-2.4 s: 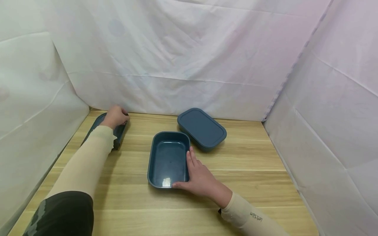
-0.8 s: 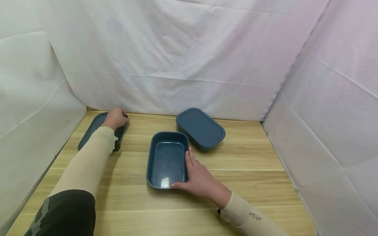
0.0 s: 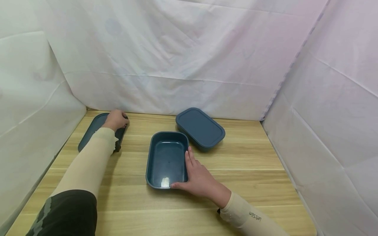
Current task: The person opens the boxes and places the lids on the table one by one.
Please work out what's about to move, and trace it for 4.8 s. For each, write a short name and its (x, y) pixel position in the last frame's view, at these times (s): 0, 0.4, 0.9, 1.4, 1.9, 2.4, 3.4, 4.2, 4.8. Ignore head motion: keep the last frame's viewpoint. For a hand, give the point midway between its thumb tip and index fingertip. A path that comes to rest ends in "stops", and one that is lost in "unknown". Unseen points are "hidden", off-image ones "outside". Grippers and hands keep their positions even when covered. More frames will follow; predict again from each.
left hand: (125, 119) (125, 119) (131, 117) (151, 125) (152, 133) (153, 137) (153, 139) (153, 136) (151, 132)

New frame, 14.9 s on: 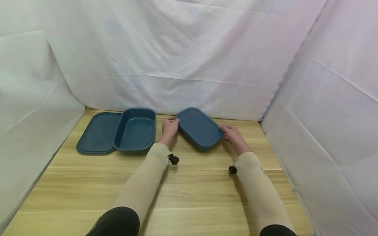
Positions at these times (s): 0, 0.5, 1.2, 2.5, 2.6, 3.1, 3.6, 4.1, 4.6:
blue plastic box with lid: (199, 129) (198, 129) (198, 129) (196, 131) (195, 132) (191, 139) (188, 145) (185, 149) (182, 151)
left hand: (176, 118) (177, 119) (177, 119) (177, 114) (176, 114) (175, 117) (174, 122) (172, 127) (169, 127)
right hand: (220, 127) (219, 127) (219, 129) (215, 139) (214, 141) (210, 151) (206, 159) (203, 163) (201, 165)

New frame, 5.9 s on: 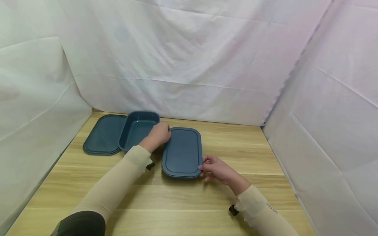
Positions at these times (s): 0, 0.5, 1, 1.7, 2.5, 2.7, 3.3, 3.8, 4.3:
left hand: (169, 134) (171, 137) (171, 149) (174, 155) stops
right hand: (202, 166) (201, 167) (201, 167) (201, 167) (201, 165) (201, 156) (197, 133) (192, 130) (190, 130)

